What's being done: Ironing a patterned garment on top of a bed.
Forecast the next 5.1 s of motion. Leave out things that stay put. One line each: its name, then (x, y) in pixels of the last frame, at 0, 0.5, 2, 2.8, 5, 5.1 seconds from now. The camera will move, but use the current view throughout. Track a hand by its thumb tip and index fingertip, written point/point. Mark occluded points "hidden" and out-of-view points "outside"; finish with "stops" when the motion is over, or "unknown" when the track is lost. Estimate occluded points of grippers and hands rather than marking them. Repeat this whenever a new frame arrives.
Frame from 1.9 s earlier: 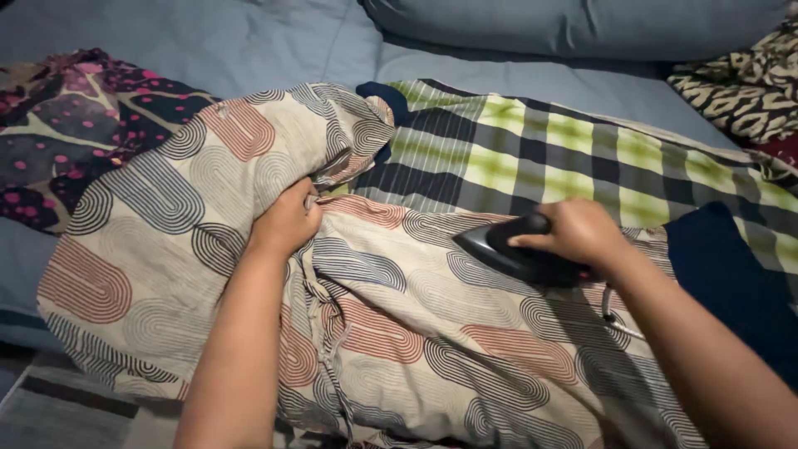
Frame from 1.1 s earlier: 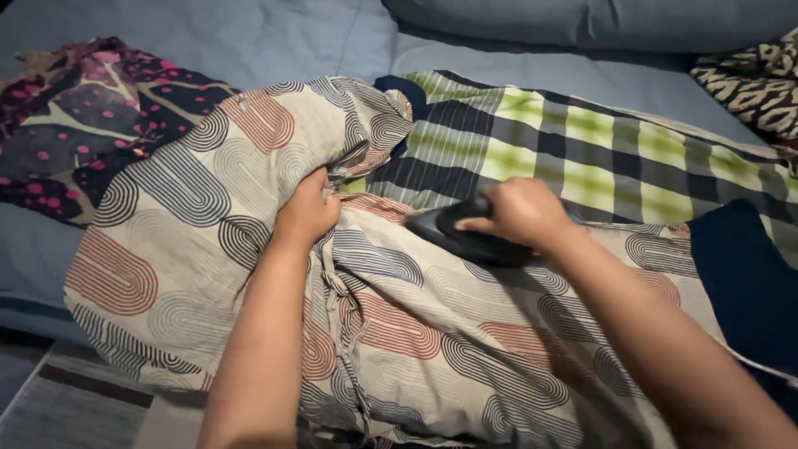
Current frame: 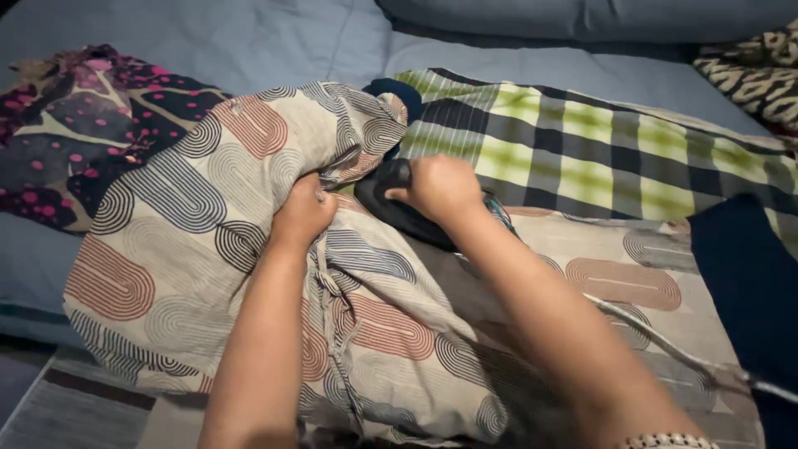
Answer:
black clothes iron: (409, 207) (633, 267) hidden outside stops
beige garment with oval pattern: (359, 272) (362, 267) (421, 299) (459, 320) (674, 232) (626, 217)
left hand: (327, 194)/(319, 185) (318, 194)/(311, 192) (448, 195)/(426, 177) (239, 371)/(214, 368) (438, 287)/(434, 265) (438, 304)/(439, 294)
right hand: (388, 199)/(421, 183) (620, 237)/(658, 235) (793, 296)/outside (517, 398)/(508, 389) unknown

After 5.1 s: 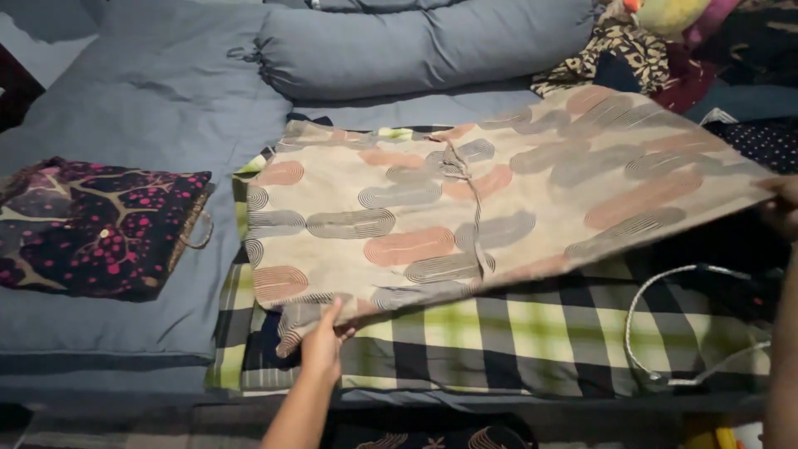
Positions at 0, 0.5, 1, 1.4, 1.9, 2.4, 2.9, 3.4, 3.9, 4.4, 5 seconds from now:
black clothes iron: (748, 299) (748, 299) (748, 299) (748, 299) outside (760, 277) (470, 171) (464, 169) (442, 160) (471, 212) (486, 179)
beige garment with oval pattern: (478, 206) (472, 217) (468, 225) (470, 221) (477, 217) (479, 210) (465, 209) (458, 211) (453, 214) (452, 209) (462, 217)
left hand: (335, 301)/(340, 297) (340, 333)/(349, 336) (274, 361)/(275, 376) (268, 324)/(260, 329) (307, 310)/(295, 312) (284, 257)/(284, 269) (258, 292)/(250, 282) (249, 293)/(242, 287) (252, 299)/(243, 292) (255, 288)/(247, 281) (261, 288)/(252, 279)
right hand: (752, 183)/(743, 187) (777, 207)/(772, 213) (736, 234)/(753, 213) outside outside (741, 253)/(781, 252) (507, 193)/(534, 192) (493, 186)/(521, 188) (464, 174)/(489, 173) (490, 238)/(516, 238) (507, 186)/(522, 184)

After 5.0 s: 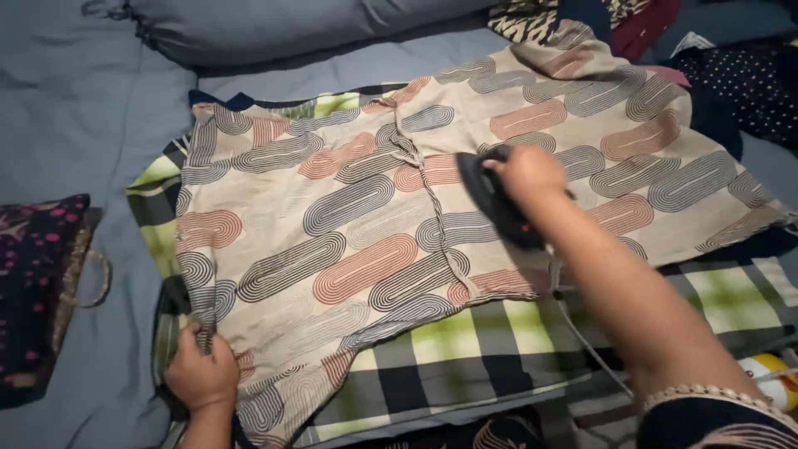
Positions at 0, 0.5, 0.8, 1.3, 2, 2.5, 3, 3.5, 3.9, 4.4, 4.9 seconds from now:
black clothes iron: (501, 200) (569, 260) (514, 295) (507, 281) (476, 288) (352, 232) (435, 321) (376, 209) (460, 243) (438, 167) (400, 296)
beige garment with oval pattern: (439, 206) (441, 207) (422, 211) (417, 207) (422, 213) stops
left hand: (215, 334)/(200, 325) (219, 329)/(203, 317) (214, 325)/(199, 314) (218, 319)/(202, 308) (278, 329)/(233, 293) (241, 363)/(195, 334) (230, 366)/(185, 336) (236, 365)/(192, 336) (229, 367)/(184, 338) (225, 365)/(180, 332) (222, 366)/(178, 335)
right hand: (488, 167)/(502, 160) (545, 247)/(563, 238) (495, 289)/(516, 271) (492, 273)/(517, 255) (461, 266)/(480, 252) (318, 212)/(349, 198) (400, 297)/(428, 280) (346, 186)/(373, 180) (437, 214)/(463, 208) (419, 133)/(452, 134) (376, 296)/(393, 266)

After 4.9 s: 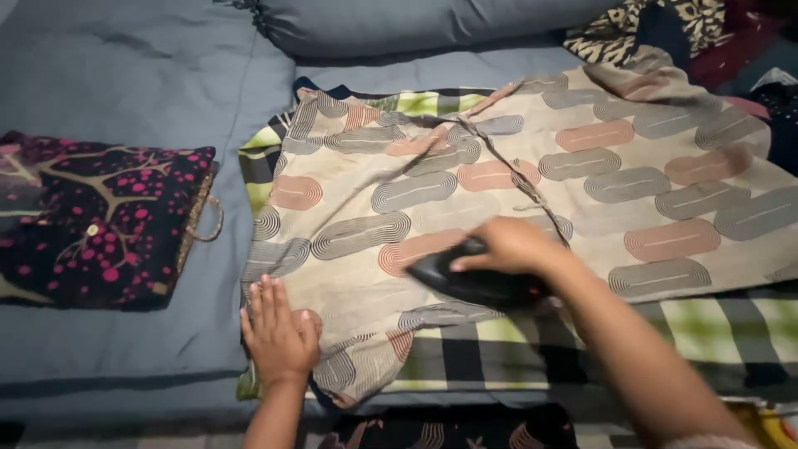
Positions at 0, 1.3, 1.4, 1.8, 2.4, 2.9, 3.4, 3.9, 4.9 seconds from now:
black clothes iron: (476, 277) (442, 303) (457, 306) (365, 261) (406, 297) (431, 275) (490, 290) (493, 236) (412, 145)
beige garment with oval pattern: (505, 200) (505, 200) (505, 200) (505, 200) (505, 200) (505, 200) (505, 200) (505, 200) (490, 192)
left hand: (307, 313)/(275, 278) (301, 313)/(270, 281) (302, 313)/(269, 281) (299, 315)/(267, 281) (300, 313)/(268, 278) (297, 312)/(266, 278) (298, 315)/(267, 280) (294, 276)/(277, 255) (346, 130)/(329, 118)
right hand: (456, 272)/(470, 250) (426, 303)/(446, 279) (438, 308)/(466, 285) (330, 257)/(365, 239) (375, 292)/(402, 270) (405, 260)/(426, 246) (463, 283)/(488, 265) (463, 215)/(488, 206) (397, 126)/(420, 129)

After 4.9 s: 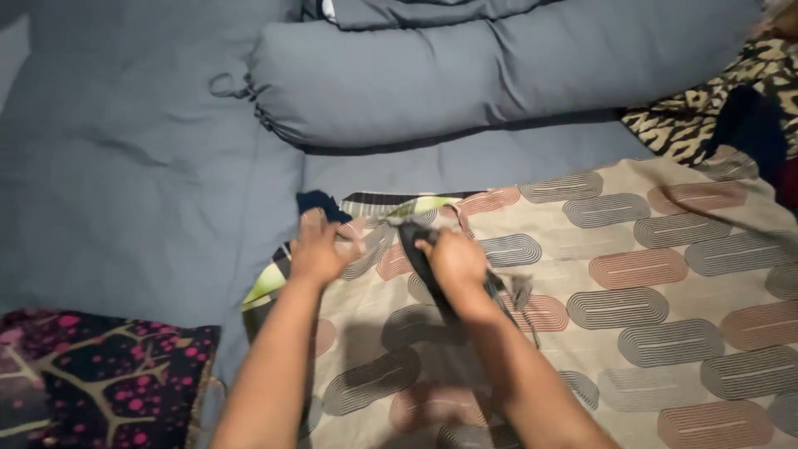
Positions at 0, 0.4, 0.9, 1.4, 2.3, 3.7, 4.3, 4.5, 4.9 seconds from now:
black clothes iron: (434, 268) (458, 295) (436, 256) (460, 316) (425, 358) (385, 252) (408, 246) (436, 264) (480, 282)
left hand: (358, 246)/(339, 227) (318, 249)/(319, 230) (325, 293)/(313, 262) (324, 294)/(312, 264) (302, 343)/(285, 313) (286, 354)/(273, 322) stops
right hand: (417, 247)/(443, 245) (441, 273)/(465, 270) (423, 238)/(449, 231) (449, 294)/(469, 296) (412, 341)/(439, 337) (375, 236)/(398, 234) (395, 225)/(417, 223) (427, 246)/(449, 244) (471, 255)/(497, 259)

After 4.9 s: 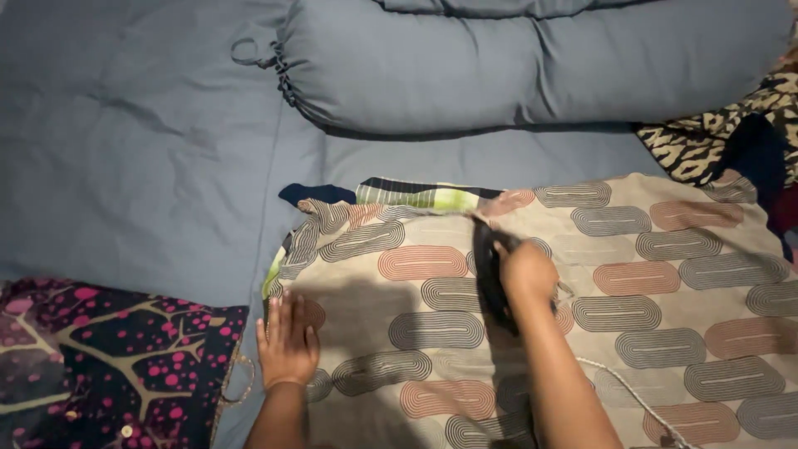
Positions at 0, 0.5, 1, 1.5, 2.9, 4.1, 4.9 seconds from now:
black clothes iron: (503, 274) (484, 326) (612, 354) (530, 257) (452, 356) (366, 270) (367, 261)
left hand: (310, 329)/(298, 295) (334, 302)/(317, 275) (330, 261)/(317, 233) (332, 263)/(319, 234) (296, 200)/(288, 201) (270, 252)/(263, 256) (272, 252)/(263, 254)
right hand: (497, 247)/(521, 253) (479, 304)/(499, 304) (609, 347)/(633, 347) (521, 249)/(549, 246) (440, 359)/(464, 346) (346, 258)/(372, 245) (345, 254)/(369, 238)

